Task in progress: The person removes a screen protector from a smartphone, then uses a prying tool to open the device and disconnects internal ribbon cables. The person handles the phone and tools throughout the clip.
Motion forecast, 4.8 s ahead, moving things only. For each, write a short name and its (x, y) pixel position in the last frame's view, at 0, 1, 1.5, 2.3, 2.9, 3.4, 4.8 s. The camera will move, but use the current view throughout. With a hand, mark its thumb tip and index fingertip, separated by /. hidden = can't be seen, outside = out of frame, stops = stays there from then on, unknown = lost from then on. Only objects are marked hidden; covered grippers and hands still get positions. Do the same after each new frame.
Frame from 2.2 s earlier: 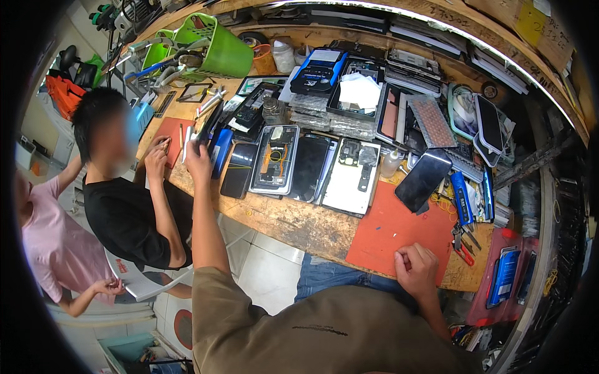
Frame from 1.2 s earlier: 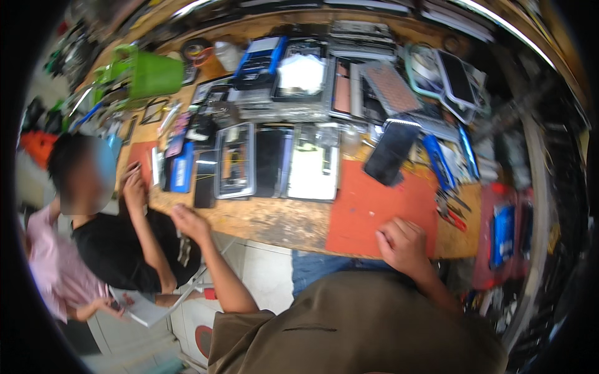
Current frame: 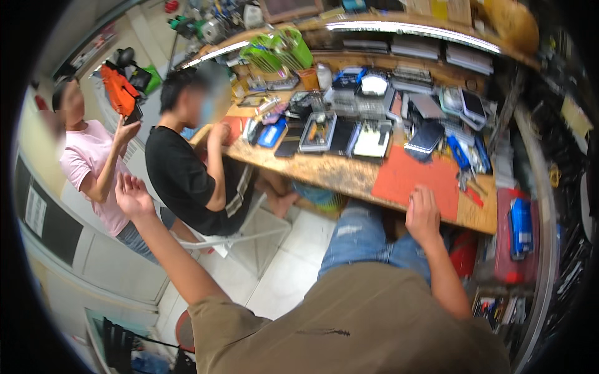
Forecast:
blue-framed smartphone: (133, 114) (143, 230) (369, 186) (414, 199) (414, 188) stops
phone back cover: hidden (144, 228) (370, 183) (415, 197) (403, 177) (316, 151) (329, 143)
blue plastic package: (520, 227) (520, 227) (520, 227) (520, 227) (520, 227) (522, 221) (527, 205)
left hand: (117, 178)/(120, 172) (135, 233)/(141, 208) (378, 197)/(379, 177) (388, 211)/(397, 213) (398, 194)/(404, 193) (318, 163)/(315, 160) (320, 155)/(318, 152)
right hand: (412, 201)/(413, 196) (415, 204)/(414, 195) (375, 227)/(382, 203) (428, 224)/(437, 203) (418, 200)/(416, 198) (511, 239)/(533, 218) (514, 241)/(517, 237)

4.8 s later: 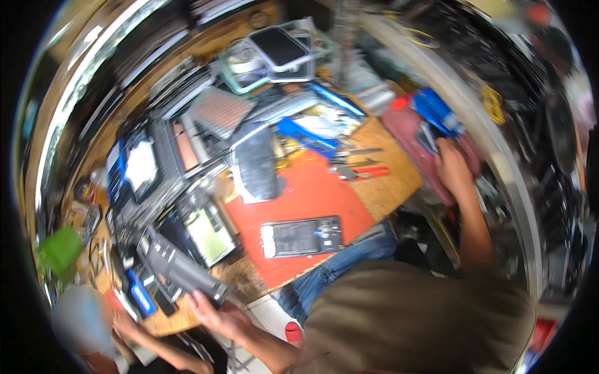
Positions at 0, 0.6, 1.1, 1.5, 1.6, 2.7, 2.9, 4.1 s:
phone back cover: (181, 266) (245, 237) (212, 283) (231, 276) (242, 274) (211, 293) (249, 262) (183, 236)
shallow silver metal tray: hidden hidden hidden hidden hidden (98, 312) (157, 298) (185, 254)
left hand: (192, 294)/(185, 283) (219, 276)/(222, 271) (84, 267)/(87, 263) (65, 209)/(58, 202) (62, 195)/(57, 193) (124, 318)/(117, 316) (202, 315)/(196, 316) (260, 271)/(247, 258)
right hand: (438, 150)/(438, 143) (295, 230)/(291, 234) (245, 286)/(247, 285) (261, 283)/(263, 287) (269, 282)/(271, 286) (251, 301)/(254, 296) (304, 251)/(306, 257) (334, 261)/(314, 224)

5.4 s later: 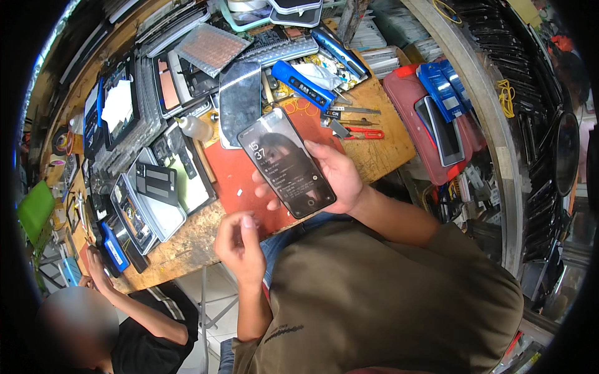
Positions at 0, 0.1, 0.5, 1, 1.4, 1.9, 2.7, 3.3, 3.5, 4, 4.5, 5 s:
blue-framed smartphone: (286, 164) (282, 164) (268, 166) (276, 153) (271, 156) (270, 157) (271, 151) (250, 203) (250, 197) (254, 192) (250, 197) (253, 209)
left hand: (245, 215)/(252, 216) (266, 233)/(261, 224) (294, 239)/(294, 227) (276, 215)/(278, 210) (259, 203)/(277, 209) (258, 199)/(275, 207) (300, 229)/(299, 233) (239, 213)/(238, 196) (254, 203)/(255, 193) (260, 198)/(264, 193) (267, 204)/(266, 198) (267, 217)/(269, 216)
right hand: (310, 140)/(263, 153) (304, 136)/(256, 152) (291, 136)/(243, 154) (297, 122)/(248, 130) (291, 125)/(244, 137) (292, 122)/(246, 147) (295, 119)/(246, 136) (322, 155)/(317, 148) (302, 193)/(295, 180) (288, 194)/(283, 181) (291, 197)/(285, 182) (298, 210)/(292, 183)

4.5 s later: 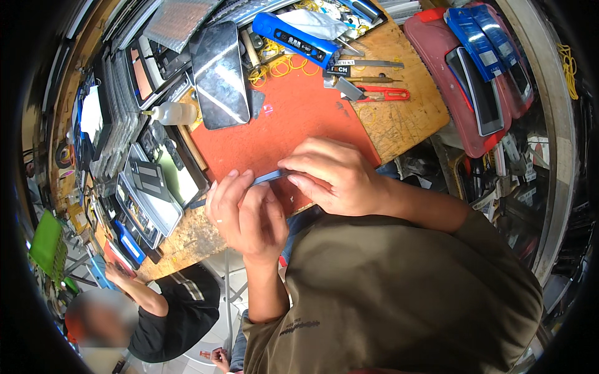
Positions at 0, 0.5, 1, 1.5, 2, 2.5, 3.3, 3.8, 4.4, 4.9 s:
blue-framed smartphone: (243, 185) (249, 196) (276, 175) (290, 158) (287, 156) (267, 162) (243, 183) (245, 186) (248, 181) (251, 166)
thin clear plastic sheet: hidden hidden hidden hidden hidden (76, 131) (315, 217) (306, 222) (267, 203) (270, 168)
left hand: (265, 190)/(262, 184) (268, 204)/(269, 202) (311, 187)/(309, 185) (324, 182)/(319, 160) (323, 181)/(311, 159) (303, 179)/(292, 167) (262, 187)/(256, 190) (267, 186)/(259, 189) (263, 191)/(244, 186) (238, 189)/(202, 181)
right hand: (294, 179)/(283, 164) (303, 194)/(291, 164) (72, 182)/(65, 182) (87, 105)/(89, 100) (82, 99)/(82, 95) (57, 124)/(58, 121) (322, 198)/(314, 195) (312, 199)/(302, 197) (295, 188)/(283, 182) (273, 157)/(278, 152)

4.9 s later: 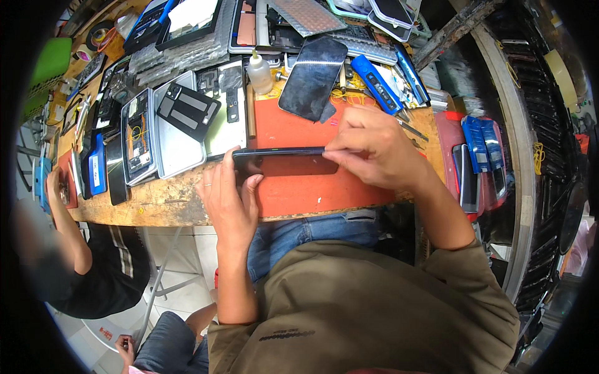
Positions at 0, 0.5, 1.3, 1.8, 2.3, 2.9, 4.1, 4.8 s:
blue-framed smartphone: (285, 161) (282, 162) (260, 163) (260, 163) (265, 142) (303, 147) (305, 151) (299, 157)
thin clear plastic sheet: (323, 163) (282, 158) (249, 158) hidden hidden (336, 131) (336, 128) (333, 141)
left hand: (257, 176)/(234, 148) (259, 176)/(238, 146) (262, 175)/(237, 144) (263, 177)/(237, 147) (306, 156)/(231, 124) (309, 172)/(274, 121) (314, 176)/(278, 125) (320, 178)/(273, 132)
right hand: (332, 155)/(338, 152) (293, 154)/(300, 150) (257, 155)/(263, 148) (249, 153)/(246, 143) (286, 129)/(282, 110) (345, 128)/(348, 122) (343, 123)/(343, 121) (339, 131)/(342, 127)

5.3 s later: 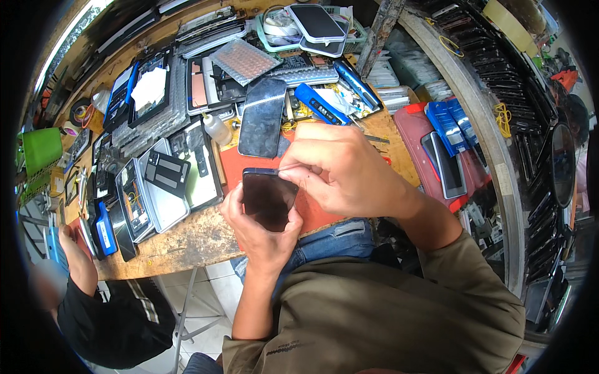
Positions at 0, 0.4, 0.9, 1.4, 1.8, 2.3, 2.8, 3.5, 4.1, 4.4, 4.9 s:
blue-framed smartphone: (270, 197) (265, 203) (264, 205) (262, 214) (268, 215) (266, 215) (268, 215) (257, 212) (261, 190) (263, 186) (267, 186)
thin clear plastic sheet: (281, 182) (277, 191) (277, 194) (282, 210) (282, 212) (282, 212) (285, 210) (285, 208) (295, 187) (298, 185) (296, 181)
left hand: (292, 208)/(238, 183) (289, 212)/(235, 188) (288, 212)/(234, 189) (294, 218)/(231, 200) (299, 218)/(242, 200) (297, 219)/(238, 201) (296, 218)/(242, 200) (289, 218)/(225, 201) (286, 204)/(223, 182) stops
right hand: (290, 176)/(296, 171) (284, 184)/(286, 180) (282, 189)/(285, 183) (296, 212)/(291, 203) (296, 212)/(292, 203) (291, 212)/(290, 202) (291, 208)/(289, 199) (291, 213)/(289, 196) (304, 186)/(304, 183) (310, 182)/(314, 179) (299, 177)/(300, 173)

